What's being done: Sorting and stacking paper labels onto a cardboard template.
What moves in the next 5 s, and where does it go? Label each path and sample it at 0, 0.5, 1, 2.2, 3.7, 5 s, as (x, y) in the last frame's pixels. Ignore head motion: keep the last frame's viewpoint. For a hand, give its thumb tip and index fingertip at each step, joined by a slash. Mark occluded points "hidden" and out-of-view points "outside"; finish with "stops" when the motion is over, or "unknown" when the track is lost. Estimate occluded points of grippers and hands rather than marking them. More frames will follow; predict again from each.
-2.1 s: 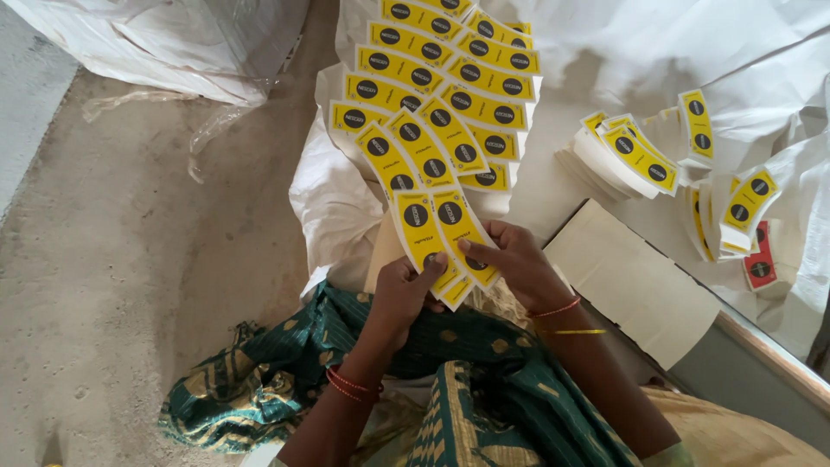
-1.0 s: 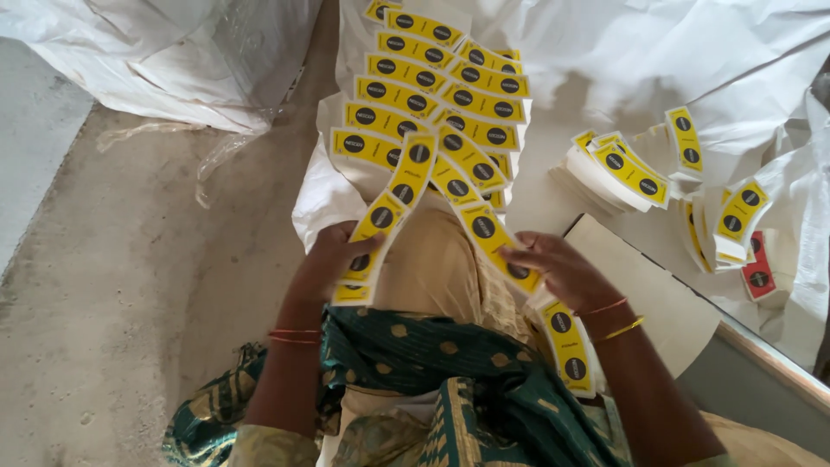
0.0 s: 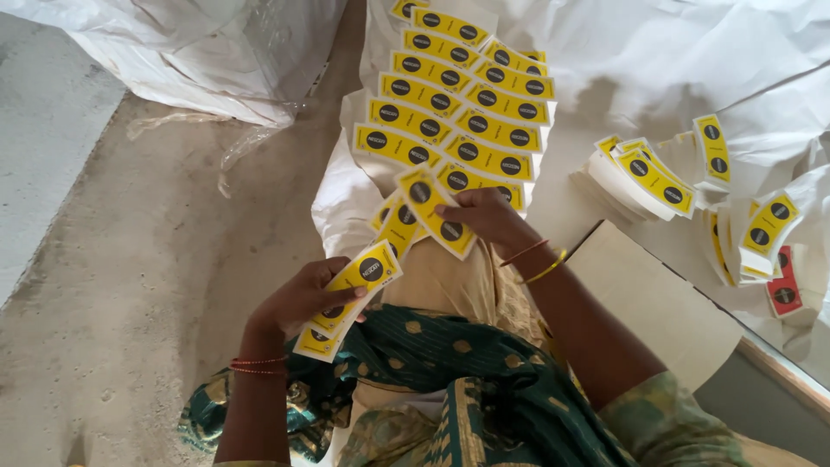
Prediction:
stack of yellow paper labels: (348, 298) (370, 324) (432, 262) (461, 242) (462, 269) (541, 357)
small bunch of yellow paper labels: (436, 211) (575, 246) (541, 232) (533, 248) (559, 257) hidden
left hand: (364, 293)/(370, 281) (386, 325)/(390, 311) (429, 245)/(429, 230) (441, 256)/(458, 243) (445, 227)/(466, 241) (555, 321)/(570, 325)
right hand: (437, 215)/(447, 227) (582, 251)/(570, 254) (553, 237)/(537, 235) (542, 260)/(536, 263) (571, 275)/(583, 279) (552, 282)/(534, 264)

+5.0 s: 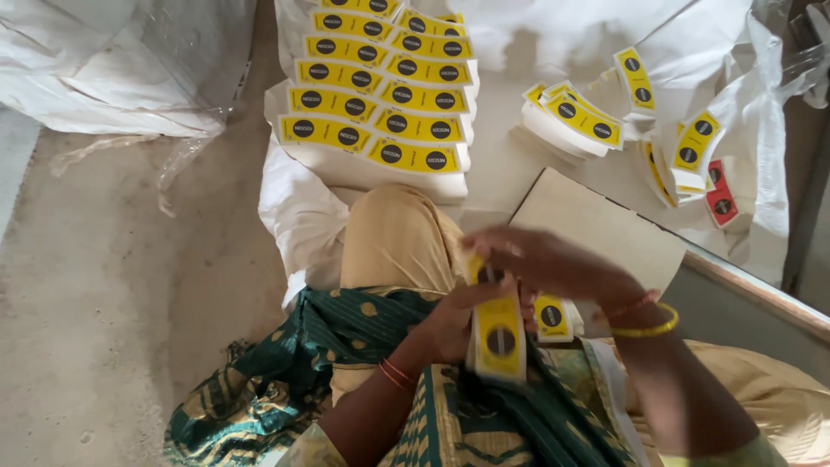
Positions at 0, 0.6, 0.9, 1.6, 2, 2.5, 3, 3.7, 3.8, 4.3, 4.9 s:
stack of yellow paper labels: (495, 318) (530, 279) (576, 267) (548, 248) (551, 251) (563, 241) (461, 224) (429, 234) (429, 233) (438, 232) (438, 226)
left hand: (504, 282)/(522, 283) (515, 245)/(502, 217) (536, 281)/(528, 239) outside (535, 317)/(550, 309) (518, 256)/(505, 224) (443, 239)/(415, 192) (391, 217)/(375, 194) (416, 232)/(376, 182) (421, 260)/(422, 203) (419, 257)/(420, 205)
right hand: (491, 243)/(475, 230) (574, 274)/(555, 266) (581, 284)/(576, 281) (536, 269)/(574, 233) (532, 276)/(574, 223) (555, 271)/(600, 212) (496, 254)/(519, 170) (463, 262)/(472, 199) (462, 260)/(472, 200) (476, 265)/(481, 216) (489, 234)/(494, 226)

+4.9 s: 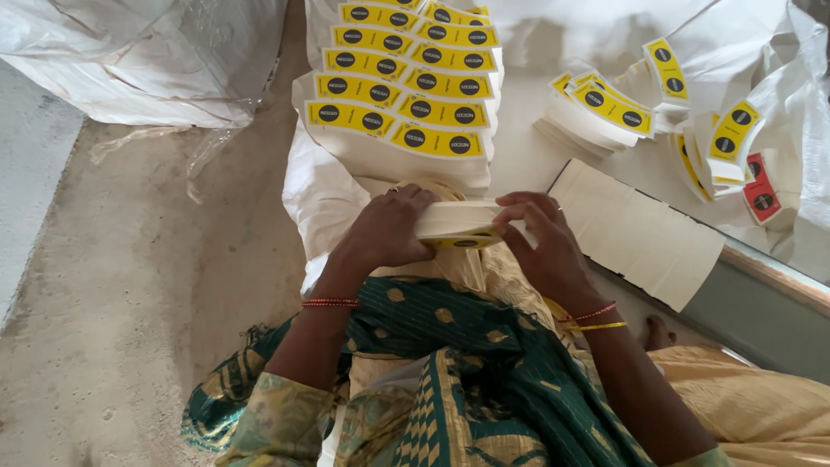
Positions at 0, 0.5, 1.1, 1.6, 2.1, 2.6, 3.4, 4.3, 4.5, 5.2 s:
stack of yellow paper labels: (447, 223) (450, 224) (478, 262) (478, 315) (491, 268) (483, 240) (434, 223) (415, 227) (446, 226) (435, 216)
single yellow paper label: hidden (555, 182) (575, 254) (531, 321) (503, 323) hidden hidden hidden hidden hidden
left hand: (429, 254)/(431, 203) (430, 250)/(434, 199) (484, 262)/(485, 256) (473, 279)/(491, 280) (489, 292)/(504, 286) (486, 278)/(490, 225) (421, 260)/(411, 207) (439, 259)/(418, 207) (431, 252)/(424, 201) (443, 245)/(418, 185)
right hand: (496, 231)/(502, 223) (630, 143)/(627, 147) (546, 201)/(529, 172) (430, 300)/(426, 289) (557, 323)/(548, 318) (519, 246)/(539, 177) (457, 228)/(453, 170) (406, 271)/(420, 172) (461, 255)/(435, 176) (433, 244)/(435, 192)

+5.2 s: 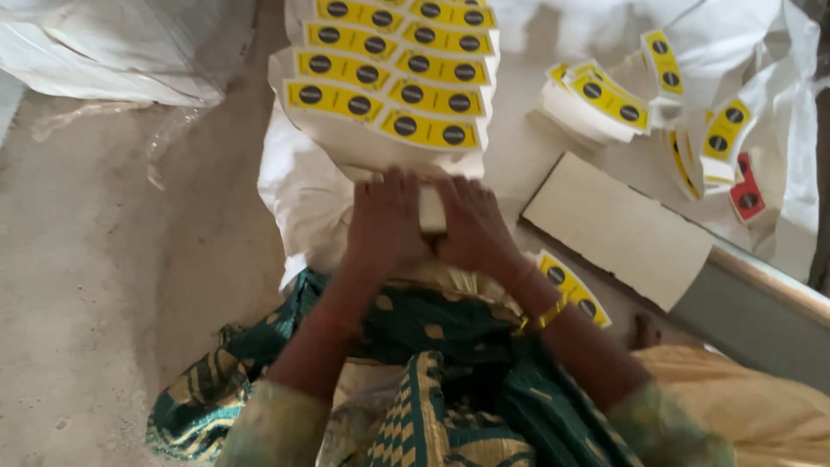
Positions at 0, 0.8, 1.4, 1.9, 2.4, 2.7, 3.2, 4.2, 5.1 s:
stack of yellow paper labels: (431, 210) (434, 213) (408, 214) (396, 223) (410, 216) (393, 218) (448, 221) (766, 276) (709, 269)
left hand: (438, 241)/(412, 177) (430, 236)/(420, 190) (419, 242)/(403, 195) (421, 243)/(399, 197) (419, 245)/(398, 195) (419, 244)/(394, 196) (434, 247)/(429, 194) (545, 200)/(560, 174) (541, 249)/(542, 225)
right hand: (427, 240)/(431, 185) (434, 241)/(434, 189) (427, 242)/(449, 133) (403, 258)/(429, 171) (403, 261)/(423, 174) (404, 260)/(424, 177) (464, 254)/(446, 173) (745, 283)/(794, 294) (648, 269)/(653, 272)

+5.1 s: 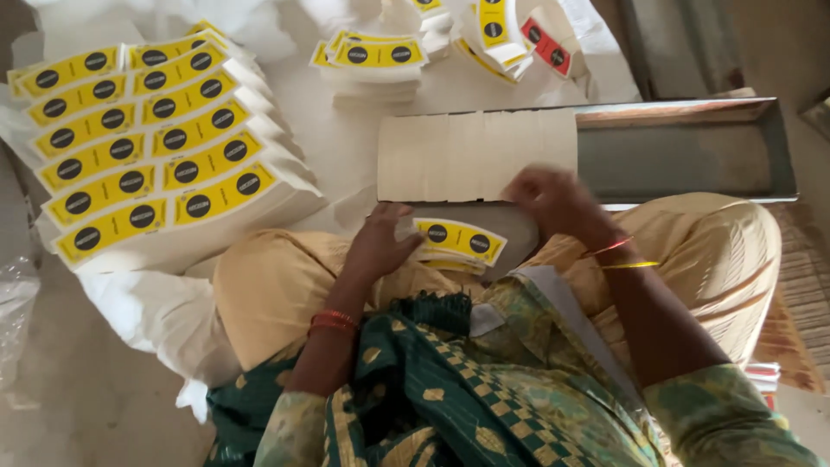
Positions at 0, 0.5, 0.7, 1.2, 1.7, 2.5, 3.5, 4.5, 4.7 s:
stack of yellow paper labels: (456, 243) (448, 236) (450, 243) (443, 243) (246, 318) (189, 329) (211, 322) (247, 288) (245, 284)
left hand: (417, 230)/(406, 207) (444, 246)/(412, 222) (442, 249)/(418, 220) (434, 264)/(422, 231) (263, 344)/(217, 271) (264, 309)/(208, 276) (248, 323)/(194, 284) (262, 318)/(227, 264) (257, 309)/(216, 261)
right hand: (510, 189)/(521, 185) (458, 261)/(469, 237) (454, 264)/(465, 241) (464, 265)/(459, 238) (276, 347)/(239, 280) (204, 395)/(172, 267) (273, 330)/(182, 275) (279, 299)/(243, 250) (281, 303)/(242, 250)

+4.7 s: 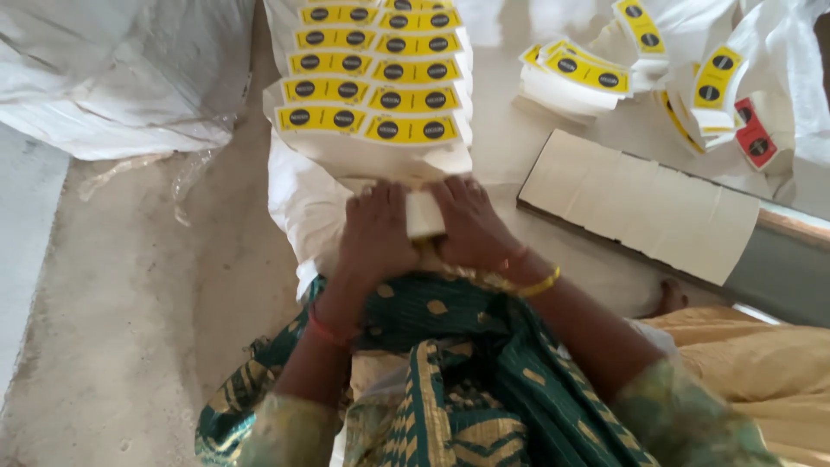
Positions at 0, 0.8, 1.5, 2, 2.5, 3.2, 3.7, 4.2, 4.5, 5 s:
stack of yellow paper labels: (423, 214) (418, 226) (532, 267) outside (761, 258) (769, 266) stops
left hand: (409, 241)/(402, 189) (425, 251)/(406, 204) (482, 287)/(519, 229) (570, 205)/(594, 159) (540, 234)/(547, 207) (536, 231)/(541, 209) (564, 168)/(578, 151) (569, 160)/(577, 151) (573, 160)/(581, 149) (578, 169)/(588, 155)
right hand: (428, 246)/(425, 190) (423, 268)/(440, 177) (532, 310)/(542, 224) (812, 279)/outside (725, 272)/(775, 295) (753, 216)/(765, 203) (746, 204)/(742, 200) (727, 200)/(723, 196) (723, 195)/(723, 192) (681, 184)/(677, 180)

